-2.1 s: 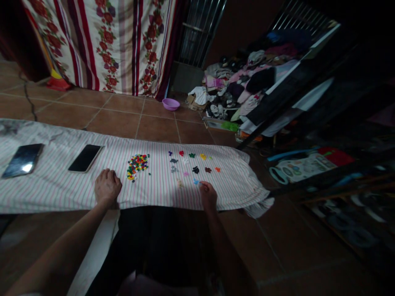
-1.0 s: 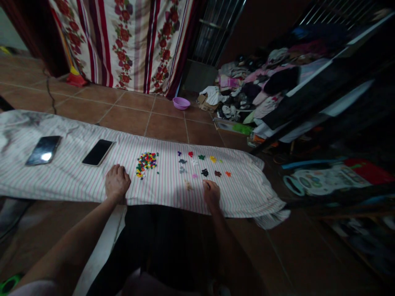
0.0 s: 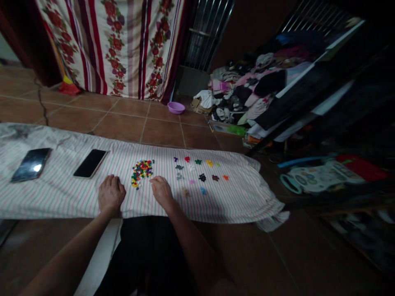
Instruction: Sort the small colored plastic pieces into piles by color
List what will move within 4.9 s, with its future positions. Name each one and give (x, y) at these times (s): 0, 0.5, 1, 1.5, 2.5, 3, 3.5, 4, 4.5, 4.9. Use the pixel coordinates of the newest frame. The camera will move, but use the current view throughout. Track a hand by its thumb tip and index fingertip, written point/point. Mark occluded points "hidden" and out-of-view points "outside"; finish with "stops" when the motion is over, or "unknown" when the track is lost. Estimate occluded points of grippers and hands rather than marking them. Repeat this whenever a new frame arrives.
teal-blue plastic piece: (151, 181) (152, 186) (177, 174) (201, 167) (202, 183) hidden hidden hidden hidden hidden
right hand: (153, 185)/(148, 182) (153, 186)/(152, 187) (178, 176)/(174, 176) (203, 169)/(200, 166) (203, 183)/(200, 182) (201, 193)/(199, 194) (201, 192)/(198, 192) (203, 194)/(202, 190) (194, 192)/(191, 189) (179, 191)/(176, 188)

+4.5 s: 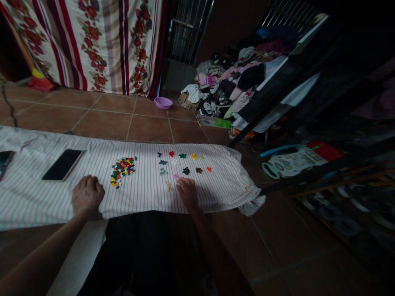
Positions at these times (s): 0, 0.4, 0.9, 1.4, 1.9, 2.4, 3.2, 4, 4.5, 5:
right hand: (177, 185)/(175, 182) (162, 186)/(160, 183) (163, 187)/(161, 189) (162, 188)/(161, 187) (172, 183)/(169, 181) (176, 182)/(173, 180) (174, 181)/(170, 180) (177, 182)/(172, 182) (171, 176)/(168, 174) (140, 177)/(136, 172)

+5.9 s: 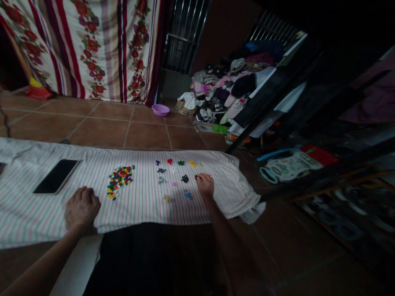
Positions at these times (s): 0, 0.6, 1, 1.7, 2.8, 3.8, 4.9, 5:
right hand: (198, 177)/(195, 176) (194, 176)/(192, 177) (195, 176)/(193, 178) (195, 176)/(193, 179) (199, 176)/(195, 173) (134, 182)/(129, 179) (133, 184)/(131, 183) (135, 184)/(133, 183)

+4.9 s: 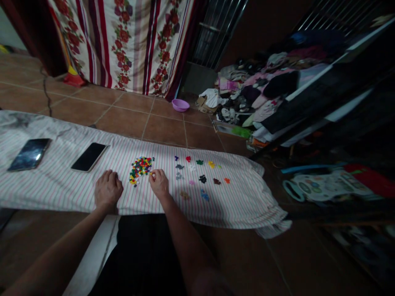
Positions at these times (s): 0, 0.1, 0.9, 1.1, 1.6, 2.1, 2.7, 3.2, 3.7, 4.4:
yellow plastic piece: (152, 174) (153, 174) (167, 169) (178, 165) (210, 164) (214, 165) (213, 165) hidden hidden hidden
right hand: (152, 176)/(151, 175) (153, 176)/(152, 174) (167, 171)/(166, 168) (178, 167)/(177, 165) (211, 165)/(210, 163) (218, 166)/(215, 166) (216, 165)/(213, 164) (190, 159)/(186, 158) (155, 164)/(149, 163) (154, 165)/(151, 165)

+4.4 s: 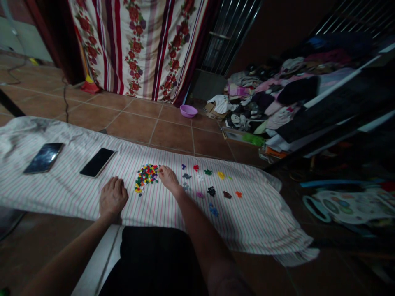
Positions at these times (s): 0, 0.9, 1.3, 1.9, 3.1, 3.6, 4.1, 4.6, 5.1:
lime green plastic piece: (230, 178) (230, 178) (230, 178) (230, 178) (231, 178) (240, 186) (231, 211) stops
lime green plastic piece: (159, 169) (222, 176) (233, 178) (230, 177) (232, 178) (241, 186) (232, 211) stops
right hand: (160, 173)/(157, 173) (222, 175)/(220, 173) (237, 178)/(235, 176) (230, 178)/(228, 178) (232, 179)/(228, 179) (242, 186)/(239, 186) (232, 212)/(226, 210) stops

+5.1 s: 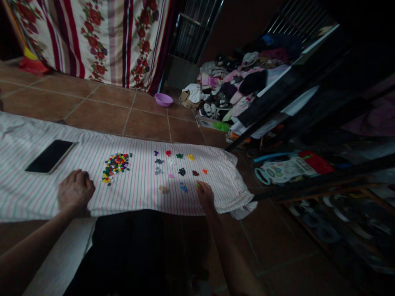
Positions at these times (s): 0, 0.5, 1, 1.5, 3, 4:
dark teal plastic piece: hidden hidden hidden (127, 168) (129, 167) (201, 181)
right hand: (198, 188)/(195, 184) (199, 188)/(197, 183) (193, 181)/(191, 176) (135, 172)/(128, 169) (125, 168)/(125, 168) (200, 182)/(197, 182)

